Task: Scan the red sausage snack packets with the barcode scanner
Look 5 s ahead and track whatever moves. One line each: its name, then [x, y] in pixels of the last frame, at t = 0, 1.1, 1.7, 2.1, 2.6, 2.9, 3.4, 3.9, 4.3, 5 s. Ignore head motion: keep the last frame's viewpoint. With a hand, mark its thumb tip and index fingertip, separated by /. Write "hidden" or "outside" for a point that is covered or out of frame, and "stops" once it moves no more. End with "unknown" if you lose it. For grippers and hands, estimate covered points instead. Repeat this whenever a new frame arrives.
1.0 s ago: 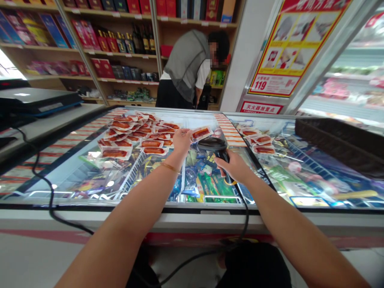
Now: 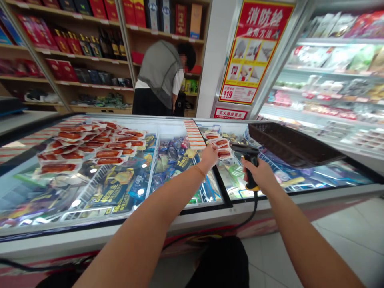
black barcode scanner: [248, 158] [177, 153] [173, 153] [162, 158] [161, 158] [162, 155] [234, 158] [237, 157] [179, 146] [164, 155]
red sausage snack packet: hidden [123, 154] [127, 139] [136, 140] [139, 140] [140, 141] [199, 158] [229, 167] stops
right hand: [240, 161]/[244, 163] [171, 158]/[177, 159] [167, 161]/[172, 160] [159, 168]/[164, 169] [159, 169]/[163, 168] [160, 167]/[166, 166] [227, 163]/[232, 164] [230, 162]/[234, 164] [174, 153]/[179, 154] [158, 162]/[163, 162]

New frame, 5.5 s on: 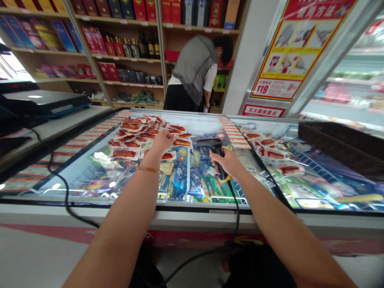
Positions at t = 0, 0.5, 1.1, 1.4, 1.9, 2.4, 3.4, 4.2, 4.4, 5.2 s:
black barcode scanner: [214, 148] [211, 146] [207, 149] [207, 149] [275, 146] [299, 150] [224, 149] [223, 147] [222, 147] [233, 146]
red sausage snack packet: [182, 142] [189, 131] [193, 130] [193, 132] [231, 144] [258, 134] hidden hidden hidden hidden
red sausage snack packet: hidden hidden hidden hidden [186, 137] [186, 137] [191, 138] [205, 132] [205, 133] hidden
left hand: [175, 139]/[172, 140] [182, 131]/[178, 134] [185, 132]/[182, 134] [186, 133]/[182, 135] [223, 142]/[219, 141] [251, 134]/[248, 129] [193, 141]/[184, 140] [195, 134]/[195, 136] [195, 134]/[195, 136] unknown
right hand: [209, 155]/[213, 156] [207, 157]/[211, 157] [205, 160]/[208, 160] [205, 159]/[209, 159] [265, 151]/[269, 153] [288, 154]/[292, 157] [220, 156]/[223, 157] [218, 160]/[224, 160] [219, 160]/[225, 160] [230, 154]/[233, 155]

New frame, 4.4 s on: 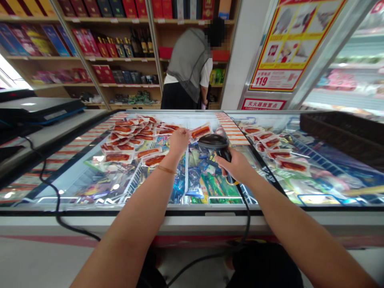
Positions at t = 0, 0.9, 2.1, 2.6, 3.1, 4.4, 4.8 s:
black barcode scanner: [217, 146] [229, 143] [236, 136] [218, 144] [227, 140] [217, 145] [217, 145]
red sausage snack packet: [155, 160] [155, 160] [166, 159] [184, 152] [201, 145] [195, 141] [193, 138]
right hand: [214, 159]/[220, 159] [225, 152]/[229, 153] [230, 144]/[235, 146] [213, 150]/[216, 151] [220, 144]/[225, 146] [212, 153]/[216, 153] [212, 153]/[217, 153]

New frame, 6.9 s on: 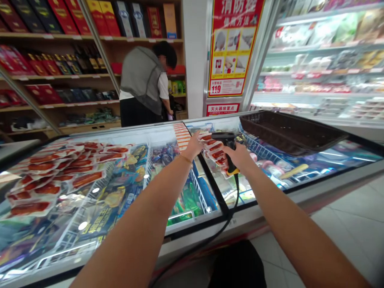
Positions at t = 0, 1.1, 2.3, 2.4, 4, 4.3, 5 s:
black barcode scanner: [227, 144] [158, 165] [150, 172] [149, 172] [223, 144] [221, 146] [150, 160]
red sausage snack packet: [87, 179] hidden [127, 171] [128, 168] [197, 139] [201, 141] hidden
right hand: [221, 148]/[226, 150] [152, 174]/[159, 172] [147, 182]/[154, 181] [146, 184]/[153, 182] [216, 149]/[221, 151] [214, 151]/[220, 153] [145, 168]/[152, 167]

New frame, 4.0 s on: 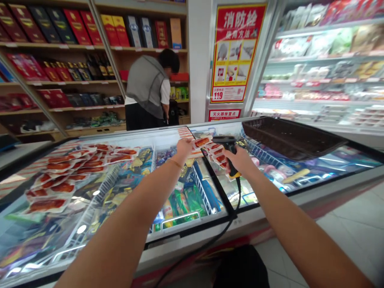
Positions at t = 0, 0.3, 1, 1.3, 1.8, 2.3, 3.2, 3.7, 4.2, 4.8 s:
black barcode scanner: [228, 147] [226, 149] [160, 161] [162, 166] [161, 169] [154, 169] [151, 174] [182, 160] [243, 153] [184, 150]
red sausage snack packet: hidden hidden [124, 159] [132, 164] [133, 164] [138, 158] [140, 159] [162, 159] [210, 141] hidden
red sausage snack packet: hidden hidden hidden hidden hidden hidden hidden [120, 159] [120, 159] [135, 163]
right hand: [221, 152]/[226, 154] [219, 154]/[225, 156] [156, 168]/[161, 168] [159, 176]/[165, 175] [158, 179]/[164, 177] [154, 181]/[159, 179] [151, 188]/[155, 184] [178, 169]/[183, 170] [235, 160]/[240, 161] [179, 158]/[185, 159]

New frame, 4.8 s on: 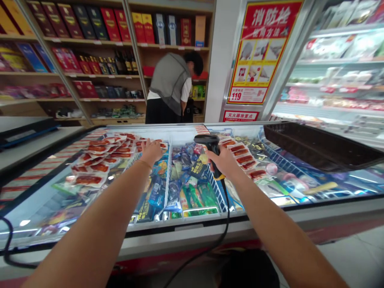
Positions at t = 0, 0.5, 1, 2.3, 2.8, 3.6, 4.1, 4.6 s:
black barcode scanner: [211, 146] [195, 154] [190, 158] [188, 160] [181, 164] [180, 165] [205, 151] [256, 148]
red sausage snack packet: [159, 154] [172, 159] [169, 162] [168, 159] [164, 154] [164, 153] [190, 153] [224, 140]
left hand: [163, 150]/[162, 144] [172, 160]/[169, 155] [167, 170]/[160, 166] [162, 160]/[158, 161] [159, 154]/[154, 157] [158, 155]/[154, 157] [185, 152]/[183, 153] [223, 140]/[217, 138]
right hand: [206, 152]/[210, 154] [189, 160]/[193, 160] [186, 165]/[190, 166] [184, 168]/[188, 168] [179, 175]/[184, 174] [179, 176]/[184, 176] [200, 160]/[206, 161] [247, 153]/[253, 156]

